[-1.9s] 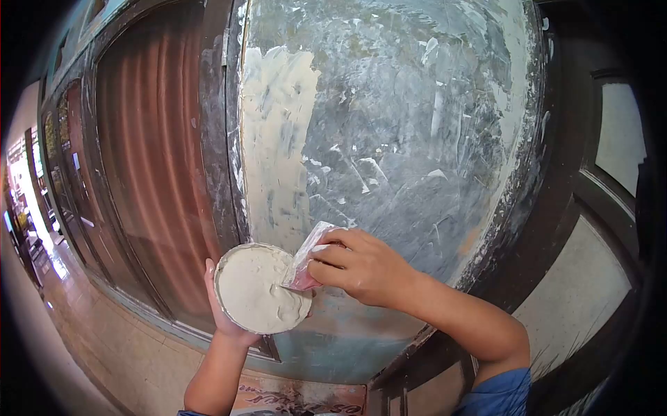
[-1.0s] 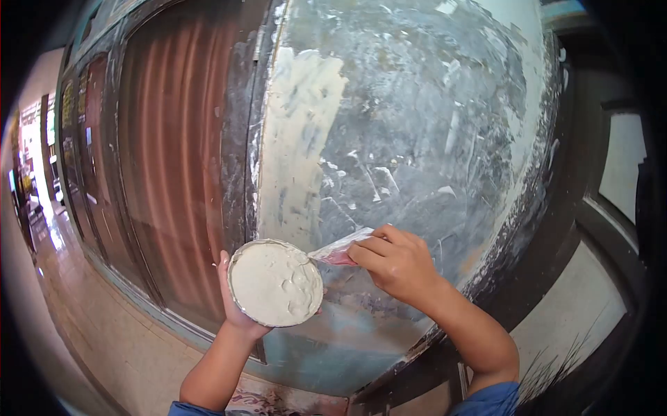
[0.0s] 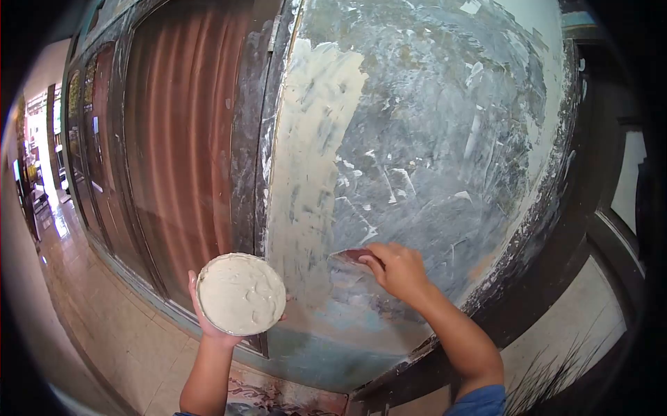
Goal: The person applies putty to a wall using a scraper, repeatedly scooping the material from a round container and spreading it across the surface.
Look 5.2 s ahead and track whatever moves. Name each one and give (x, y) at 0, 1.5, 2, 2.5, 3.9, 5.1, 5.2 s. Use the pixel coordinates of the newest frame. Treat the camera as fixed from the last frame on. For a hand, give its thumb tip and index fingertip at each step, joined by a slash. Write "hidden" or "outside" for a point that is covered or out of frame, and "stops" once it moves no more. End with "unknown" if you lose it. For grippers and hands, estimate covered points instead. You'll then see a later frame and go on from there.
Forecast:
round putty container: (241, 294) (204, 291) (197, 295) (194, 295) (207, 293) (226, 296) (227, 297)
red plastic scraper: (353, 255) (342, 256) (336, 264) (327, 274) (340, 245) (271, 291) (270, 291)
left hand: (186, 272)/(246, 257) (160, 267)/(215, 260) (155, 270)/(206, 262) (152, 271)/(204, 263) (164, 267)/(216, 261) (185, 265)/(228, 259) (186, 265)/(230, 260)
right hand: (362, 258)/(369, 253) (352, 254)/(354, 251) (346, 263)/(347, 260) (339, 272)/(339, 270) (350, 249)/(349, 246) (286, 330)/(272, 314) (286, 329)/(270, 315)

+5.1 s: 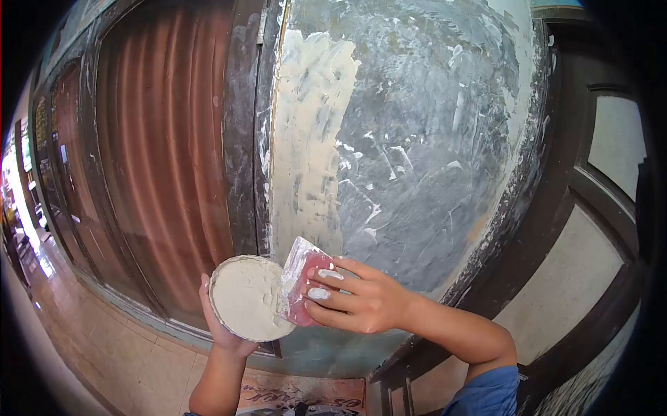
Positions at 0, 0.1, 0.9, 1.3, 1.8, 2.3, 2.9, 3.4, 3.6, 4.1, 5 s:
round putty container: (252, 298) (253, 299) (251, 307) (238, 311) (234, 314) (238, 312) (244, 306) (261, 300) (265, 301) (264, 299) (239, 314)
red plastic scraper: (304, 281) (304, 281) (346, 263) (361, 262) (360, 262) (357, 265) (362, 251) (310, 302) (309, 301) (321, 285) (341, 297)
left hand: (201, 275)/(247, 259) (202, 275)/(249, 260) (201, 289)/(250, 272) (189, 294)/(233, 278) (186, 298)/(231, 282) (190, 294)/(239, 279) (194, 284)/(238, 270) (214, 275)/(259, 265) (220, 276)/(266, 267) (218, 276)/(265, 268) (192, 294)/(239, 281)
right hand: (327, 316)/(312, 304) (326, 316)/(311, 304) (365, 269)/(364, 257) (369, 260)/(371, 252) (372, 258)/(373, 250) (366, 264)/(366, 258) (372, 250)/(371, 242) (338, 310)/(318, 305) (338, 310)/(318, 302) (349, 298)/(329, 293) (347, 298)/(347, 296)

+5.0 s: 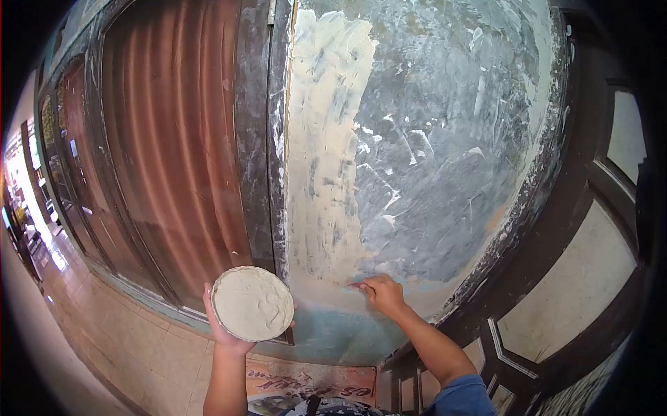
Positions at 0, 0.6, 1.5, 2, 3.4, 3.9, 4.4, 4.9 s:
round putty container: (252, 304) (248, 314) (253, 310) (245, 306) hidden (290, 302) (282, 306) (277, 307)
red plastic scraper: (356, 285) (352, 291) (352, 288) (359, 283) (345, 289) (338, 292) (373, 271) (365, 276)
left hand: (203, 284)/(252, 270) (200, 293)/(256, 283) (204, 290)/(259, 279) (197, 287)/(248, 275) unknown
right hand: (362, 287)/(362, 284) (361, 291)/(362, 286) (361, 288)/(362, 285) (366, 285)/(367, 281) (361, 321)/(349, 310) (359, 318)/(346, 309) (383, 270)/(385, 265) (372, 274)/(377, 270)

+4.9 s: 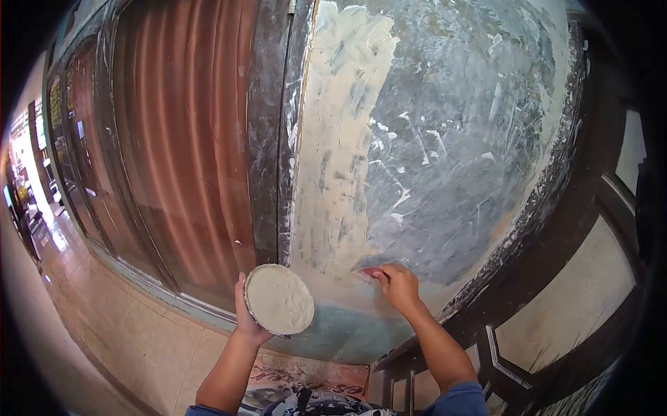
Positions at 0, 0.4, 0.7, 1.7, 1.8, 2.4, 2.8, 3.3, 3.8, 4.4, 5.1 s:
round putty container: (278, 300) (280, 301) (279, 304) (275, 308) (273, 311) (275, 297) (277, 280) (297, 282) (335, 267) (295, 257) (294, 194)
red plastic scraper: (369, 274) (367, 275) (364, 280) (363, 280) (369, 271) (374, 252) (346, 274) (359, 267) (402, 225) (428, 27) (419, 31)
left hand: (240, 273)/(287, 272) (239, 274)/(287, 273) (237, 278)/(284, 275) (232, 282)/(283, 278) (228, 286)/(278, 281) (232, 267)/(284, 265) (222, 248)/(278, 238) (243, 247)/(303, 242) (274, 230)/(349, 224) (212, 242)/(291, 201) (209, 191)/(289, 143)
right hand: (376, 272)/(381, 268) (373, 276)/(376, 273) (373, 279)/(375, 275) (369, 285)/(370, 281) (377, 276)/(378, 272) (387, 256)/(388, 251) (371, 300)/(354, 292) (383, 289)/(370, 282) (427, 237)/(427, 225) (435, 4)/(441, 2) (424, 12)/(438, 7)

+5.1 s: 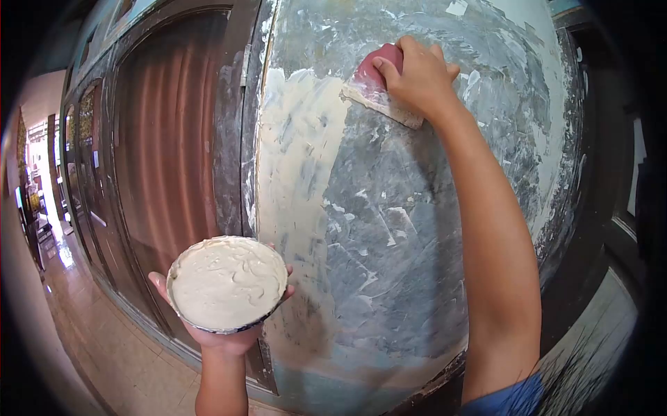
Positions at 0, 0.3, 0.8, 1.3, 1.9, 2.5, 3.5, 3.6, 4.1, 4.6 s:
round putty container: (227, 285) (212, 296) (205, 311) (182, 240) (207, 227) (209, 232) (230, 239) (227, 238) (233, 246) (235, 249)
red plastic scraper: (379, 86) (378, 87) (379, 80) (378, 85) (385, 83) (390, 88) (272, 183) (267, 184) (255, 186) (325, 145)
left hand: (152, 276)/(227, 234) (142, 297)/(204, 247) (137, 317)/(189, 266) (119, 252)/(181, 207) (150, 208)/(224, 186) (155, 206)/(230, 185) (173, 205)/(245, 184) (168, 205)/(245, 187) (167, 207)/(258, 191) (174, 208)/(261, 196)
right hand: (380, 63)/(400, 52) (377, 60)/(398, 53) (375, 54)/(399, 50) (372, 59)/(398, 58) (383, 53)/(411, 56) (380, 65)/(413, 59) (288, 229)/(285, 216) (284, 234)/(279, 216) (273, 226)/(263, 212) (347, 148)/(337, 134)

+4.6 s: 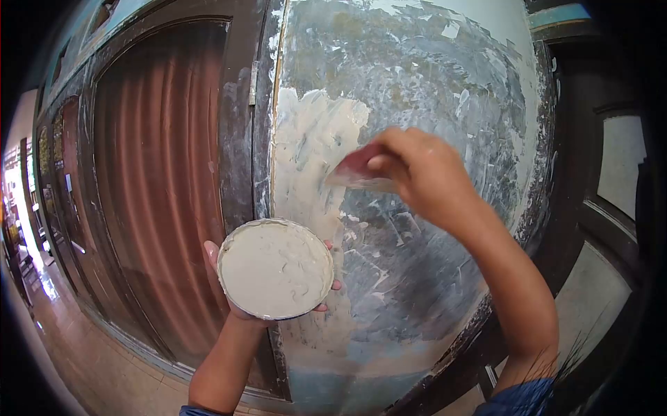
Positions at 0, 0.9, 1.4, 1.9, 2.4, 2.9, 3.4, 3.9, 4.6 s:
round putty container: (275, 269) (233, 270) (228, 272) (226, 275) (231, 276) (226, 280) (234, 284) (307, 284) (372, 305)
red plastic scraper: (361, 168) (399, 132) (391, 128) (390, 126) (392, 126) (387, 135) (397, 126) (413, 158) (448, 273)
left hand: (202, 237)/(293, 216) (168, 251)/(240, 221) (161, 254)/(230, 221) (162, 257)/(229, 224) (165, 259)/(232, 227) (161, 263)/(231, 228) (165, 265)/(239, 230) (229, 254)/(319, 230) (296, 278)/(389, 255)
right hand: (381, 171)/(372, 159) (400, 114)/(419, 106) (390, 113)/(410, 102) (391, 106)/(410, 95) (387, 111)/(405, 99) (383, 118)/(400, 105) (396, 107)/(414, 99) (441, 153)/(434, 145) (464, 288)/(456, 276)

